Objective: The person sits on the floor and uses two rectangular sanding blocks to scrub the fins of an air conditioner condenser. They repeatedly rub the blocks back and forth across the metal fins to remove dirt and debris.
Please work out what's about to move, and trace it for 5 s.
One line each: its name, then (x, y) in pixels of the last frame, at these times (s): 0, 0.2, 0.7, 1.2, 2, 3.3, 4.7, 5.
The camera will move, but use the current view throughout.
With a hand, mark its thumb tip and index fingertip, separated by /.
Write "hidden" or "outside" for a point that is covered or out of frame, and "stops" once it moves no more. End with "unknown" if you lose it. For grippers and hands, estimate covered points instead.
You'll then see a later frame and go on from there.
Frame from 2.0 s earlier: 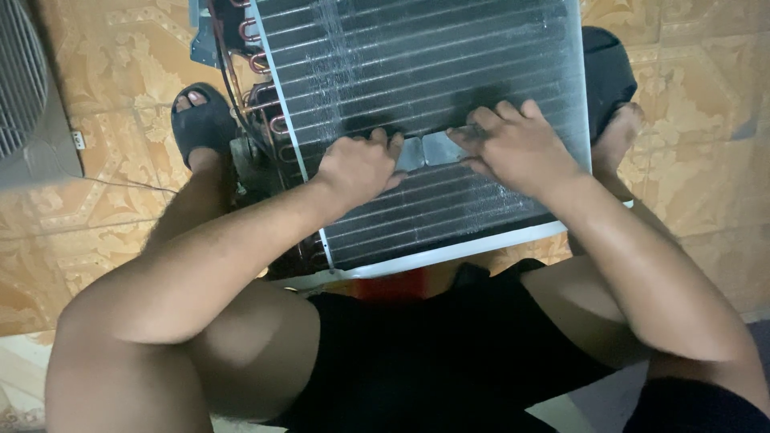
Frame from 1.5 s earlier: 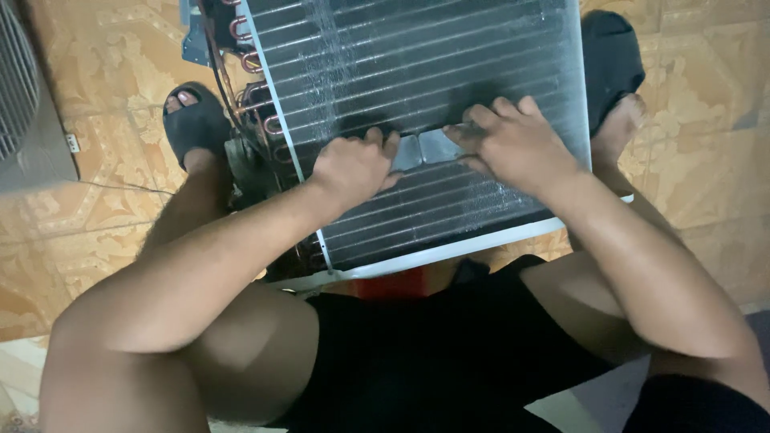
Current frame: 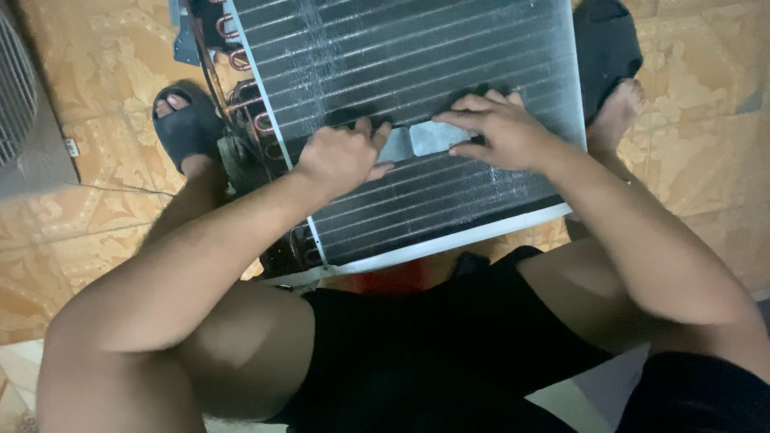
grey rectangular strip with blue mark: (395, 146) (379, 147) (348, 126) (313, 141) (315, 163) (316, 162) (312, 163) (309, 164)
plain grey rectangular strip: (439, 136) (435, 137) (434, 136) (440, 133) (343, 151) stops
left hand: (380, 165)/(379, 128) (373, 162)/(368, 126) (342, 143)/(334, 95) (304, 159)/(307, 121) (302, 191)/(298, 154) (304, 188)/(300, 151) (304, 177)/(296, 158) (305, 174)/(295, 157)
right hand: (453, 151)/(441, 120) (454, 149)/(440, 118) (456, 149)/(432, 128) (466, 147)/(442, 126) (367, 167)/(348, 138) (370, 165)/(350, 142) stops

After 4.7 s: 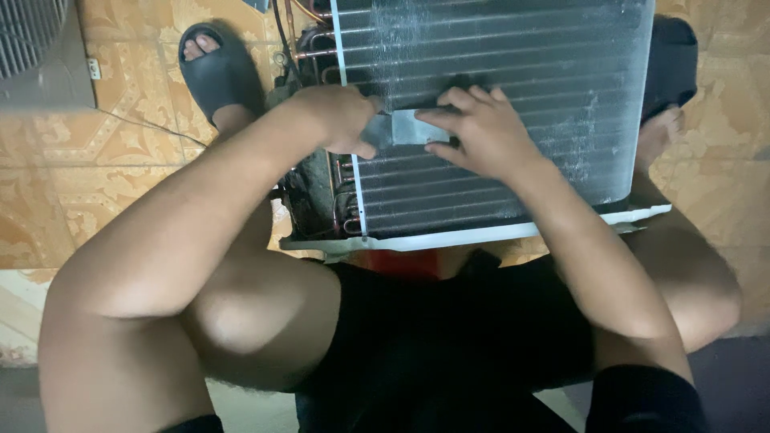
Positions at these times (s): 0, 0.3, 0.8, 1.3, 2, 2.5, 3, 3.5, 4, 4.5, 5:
plain grey rectangular strip: (417, 126) (417, 126) (426, 130) (419, 130) (415, 131) (414, 132) (416, 133) (409, 135) (396, 133) (400, 134) (392, 133)
left hand: (371, 144)/(361, 122) (375, 141)/(363, 121) (368, 147)/(347, 127) (371, 147)/(363, 122) (367, 144)/(371, 110) (363, 151)/(360, 115) (363, 149)/(359, 116) (361, 153)/(349, 122) (367, 145)/(351, 128) (370, 149)/(348, 135) (367, 146)/(342, 139)
right hand: (433, 148)/(426, 121) (431, 145)/(424, 118) (439, 152)/(431, 115) (435, 150)/(426, 122) (435, 153)/(424, 121) (437, 151)/(424, 114) (439, 150)/(427, 116) (429, 147)/(421, 114) (412, 131)/(422, 131) (427, 127)/(434, 134) (417, 132)/(421, 133)

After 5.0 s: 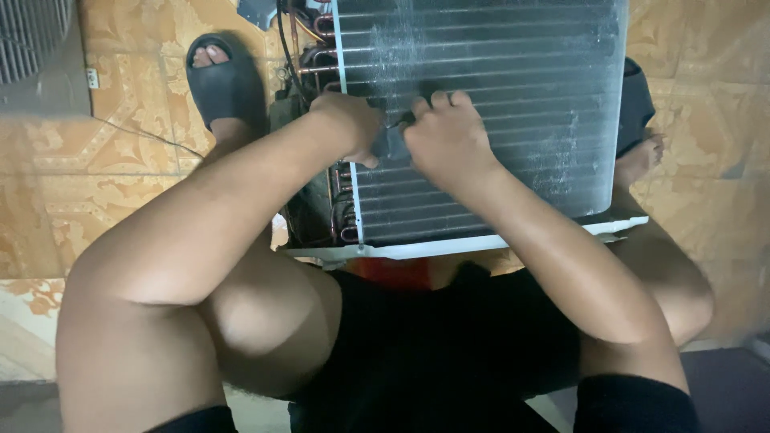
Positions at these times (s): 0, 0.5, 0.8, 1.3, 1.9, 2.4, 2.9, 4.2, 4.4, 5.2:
grey rectangular strip with blue mark: (381, 144) (381, 142) (382, 141) (405, 167) (476, 156) (508, 154) (507, 158) (486, 166) stops
plain grey rectangular strip: (398, 141) (405, 140) (410, 140) (605, 152) (592, 174) (577, 167) (580, 164) (593, 156) (594, 156) (582, 159)
left hand: (371, 153)/(348, 146) (368, 155)/(349, 141) (369, 156)/(353, 145) (435, 176)/(412, 151) (531, 143)/(535, 110) (550, 150)/(553, 129) (545, 154)/(557, 129) unknown
right hand: (422, 140)/(426, 141) (418, 123)/(427, 128) (428, 161)/(434, 137) (616, 172)/(629, 163) (594, 171)/(603, 163) (577, 167)/(590, 157) (581, 170)/(590, 153) (587, 160)/(603, 160) (585, 159)/(603, 162) (573, 160)/(597, 145)

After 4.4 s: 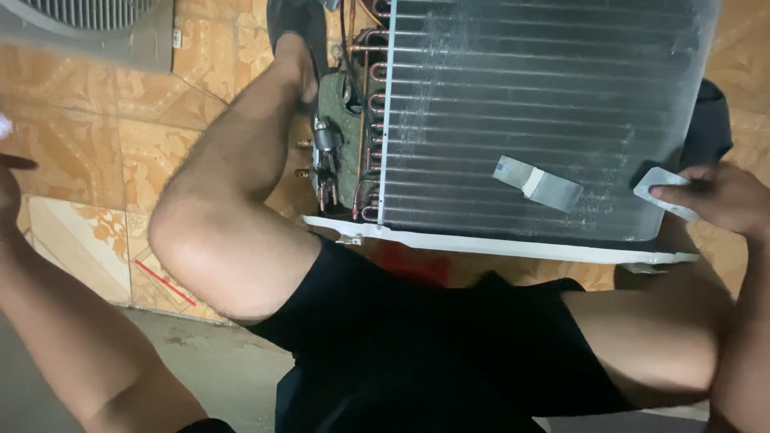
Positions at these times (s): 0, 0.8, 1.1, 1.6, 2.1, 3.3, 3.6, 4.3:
grey rectangular strip with blue mark: (538, 184) (538, 184) (538, 184) (538, 184) (538, 186) (522, 161) (533, 150) (560, 135)
plain grey rectangular strip: (665, 192) (652, 194) (653, 196) (664, 189) (643, 190) (641, 182) (627, 188) (627, 181)
right hand: (654, 194)/(676, 200) (640, 194)/(673, 181) (639, 195)/(674, 183) (654, 195)/(683, 181) (639, 201)/(654, 181) (643, 195)/(656, 171) (627, 199)/(642, 179) (625, 202)/(641, 177)

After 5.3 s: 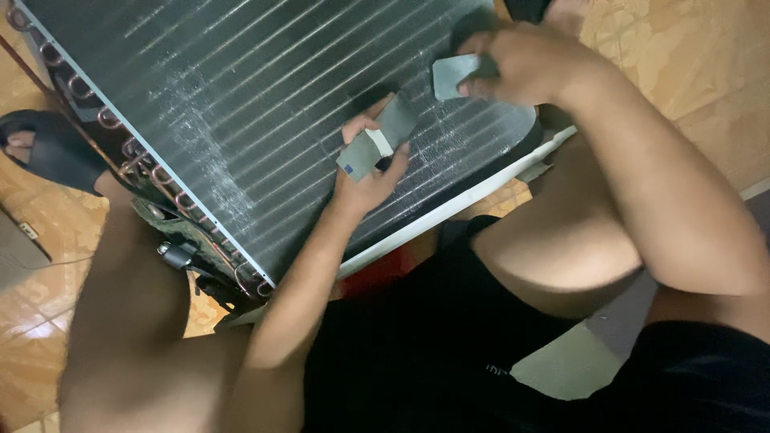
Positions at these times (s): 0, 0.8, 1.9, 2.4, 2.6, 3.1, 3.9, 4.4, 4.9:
grey rectangular strip with blue mark: (378, 137) (365, 130) (102, 145) (113, 153) (117, 154) (118, 159) (119, 160) (120, 159) (133, 159)
plain grey rectangular strip: (460, 76) (469, 86) (189, 79) (246, 90) (238, 102) (227, 116) (227, 119) (228, 119) (217, 130)
left hand: (407, 148)/(378, 124) (391, 138)/(370, 107) (116, 129)/(109, 120) (113, 140)/(123, 132) (116, 138)/(127, 129) (114, 142)/(129, 133) (119, 147)/(135, 134) (119, 147)/(136, 137) (149, 144)/(143, 135)
right hand: (474, 90)/(470, 56) (474, 102)/(483, 63) (237, 113)/(195, 74) (232, 88)/(225, 77) (230, 109)/(208, 71) (215, 122)/(195, 100) (216, 123)/(196, 101) (222, 126)/(197, 104) (208, 134)/(181, 111)

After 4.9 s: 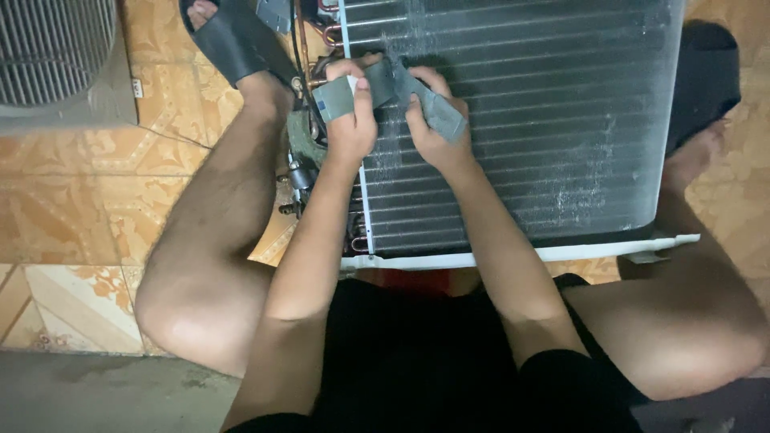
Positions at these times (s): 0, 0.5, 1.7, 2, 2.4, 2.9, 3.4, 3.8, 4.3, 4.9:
grey rectangular strip with blue mark: (355, 91) (354, 87) (337, 110) (336, 110) (337, 110) (325, 108) (334, 111) (337, 112) (342, 113) (331, 113)
plain grey rectangular strip: (430, 102) (441, 101) (433, 104) (430, 107) (427, 111) (482, 88) (437, 114) (435, 115) (433, 113) (473, 96)
left hand: (360, 83)/(362, 73) (355, 78)/(360, 68) (338, 98)/(341, 87) (338, 97)/(341, 88) (339, 97)/(343, 89) (320, 96)/(321, 89) (332, 98)/(334, 89) (337, 97)/(342, 90) (343, 98)/(349, 91) (336, 99)/(339, 97)
right hand: (415, 101)/(416, 72) (422, 97)/(420, 72) (413, 104)/(413, 77) (411, 106)/(410, 83) (406, 110)/(406, 86) (459, 86)/(470, 62) (413, 112)/(414, 87) (412, 111)/(413, 87) (413, 111)/(416, 87) (445, 97)/(453, 72)

